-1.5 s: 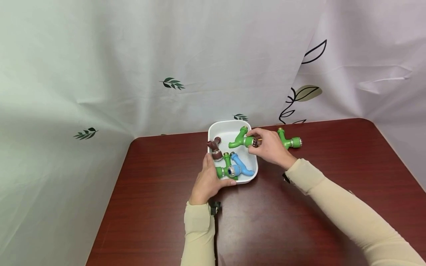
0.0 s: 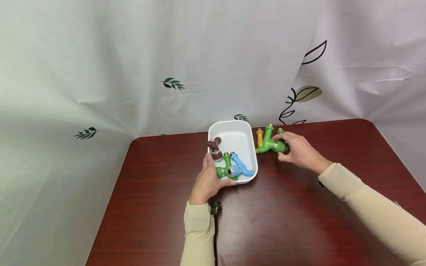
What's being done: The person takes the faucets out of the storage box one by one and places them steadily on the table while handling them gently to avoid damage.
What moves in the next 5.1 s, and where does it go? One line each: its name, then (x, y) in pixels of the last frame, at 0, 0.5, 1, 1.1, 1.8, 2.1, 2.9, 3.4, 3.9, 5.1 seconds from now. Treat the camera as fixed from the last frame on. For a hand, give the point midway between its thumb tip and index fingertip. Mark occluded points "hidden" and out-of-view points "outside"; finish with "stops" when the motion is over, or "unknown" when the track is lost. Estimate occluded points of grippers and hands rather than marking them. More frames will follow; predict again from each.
green plastic faucet: (270, 145) (283, 146) (292, 143) (294, 143) (307, 142) stops
right hand: (276, 147) (290, 149) (299, 147) (302, 146) (315, 145) (317, 145) (315, 144) (314, 144) (314, 142) (274, 143)

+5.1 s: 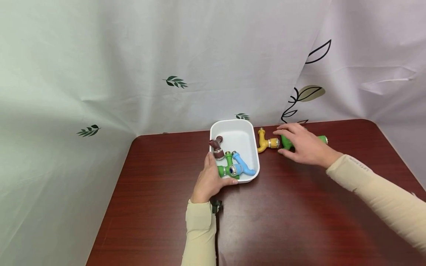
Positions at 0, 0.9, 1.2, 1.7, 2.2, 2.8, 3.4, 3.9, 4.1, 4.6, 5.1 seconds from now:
blue plastic faucet: (242, 167) (242, 167) (242, 167) (237, 166) (236, 161) (236, 159) (243, 167) (242, 160) stops
right hand: (276, 142) (238, 166) (233, 171) (231, 173) (229, 175) (231, 171) (232, 165) (238, 161) (240, 161) (243, 158) (248, 159)

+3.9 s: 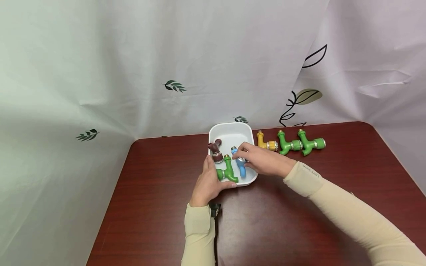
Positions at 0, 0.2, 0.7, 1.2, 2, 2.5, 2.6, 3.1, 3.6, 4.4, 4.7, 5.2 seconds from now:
blue plastic faucet: (240, 163) (241, 162) (239, 160) (242, 161) (247, 163) (257, 163) (261, 163) (271, 161) (273, 163) (267, 172) stops
right hand: (236, 164) (238, 164) (241, 161) (247, 162) (254, 167) (265, 168) (268, 168) (281, 167) (282, 169) (275, 175) (273, 177) (273, 178)

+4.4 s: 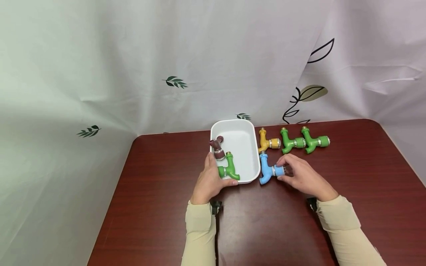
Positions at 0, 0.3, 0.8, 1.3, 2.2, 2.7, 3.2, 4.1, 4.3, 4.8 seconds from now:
blue plastic faucet: (269, 171) (267, 173) (267, 174) (267, 174) (268, 174) (267, 174) (262, 180) stops
right hand: (277, 174) (275, 175) (275, 177) (276, 177) (276, 178) (273, 175) (270, 169) (244, 160) (240, 155) (230, 150)

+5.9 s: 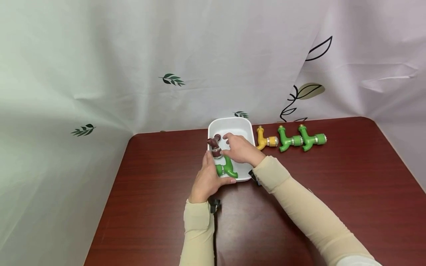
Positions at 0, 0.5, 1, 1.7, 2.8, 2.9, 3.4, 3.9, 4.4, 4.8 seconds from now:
brown plastic faucet: (215, 144) (215, 144) (215, 143) (215, 144) (216, 135) (216, 134) (219, 134) (223, 136) (230, 138) (234, 142)
right hand: (220, 145) (216, 151) (215, 155) (213, 155) (214, 146) (214, 145) (215, 142) (222, 143) (231, 145) (236, 147)

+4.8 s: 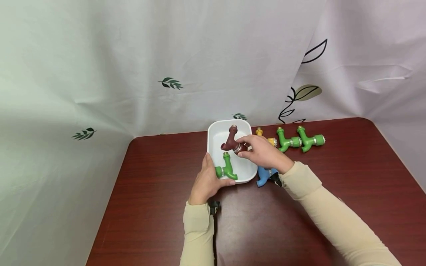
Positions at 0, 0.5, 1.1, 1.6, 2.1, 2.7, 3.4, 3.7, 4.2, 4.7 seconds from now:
brown plastic faucet: (232, 143) (239, 146) (247, 150) (256, 154) (267, 158) (277, 162) (287, 167) (290, 169) (291, 171) (291, 173)
right hand: (234, 149) (243, 150) (253, 152) (261, 157) (272, 159) (284, 162) (295, 168) (298, 170) (299, 173) (299, 174)

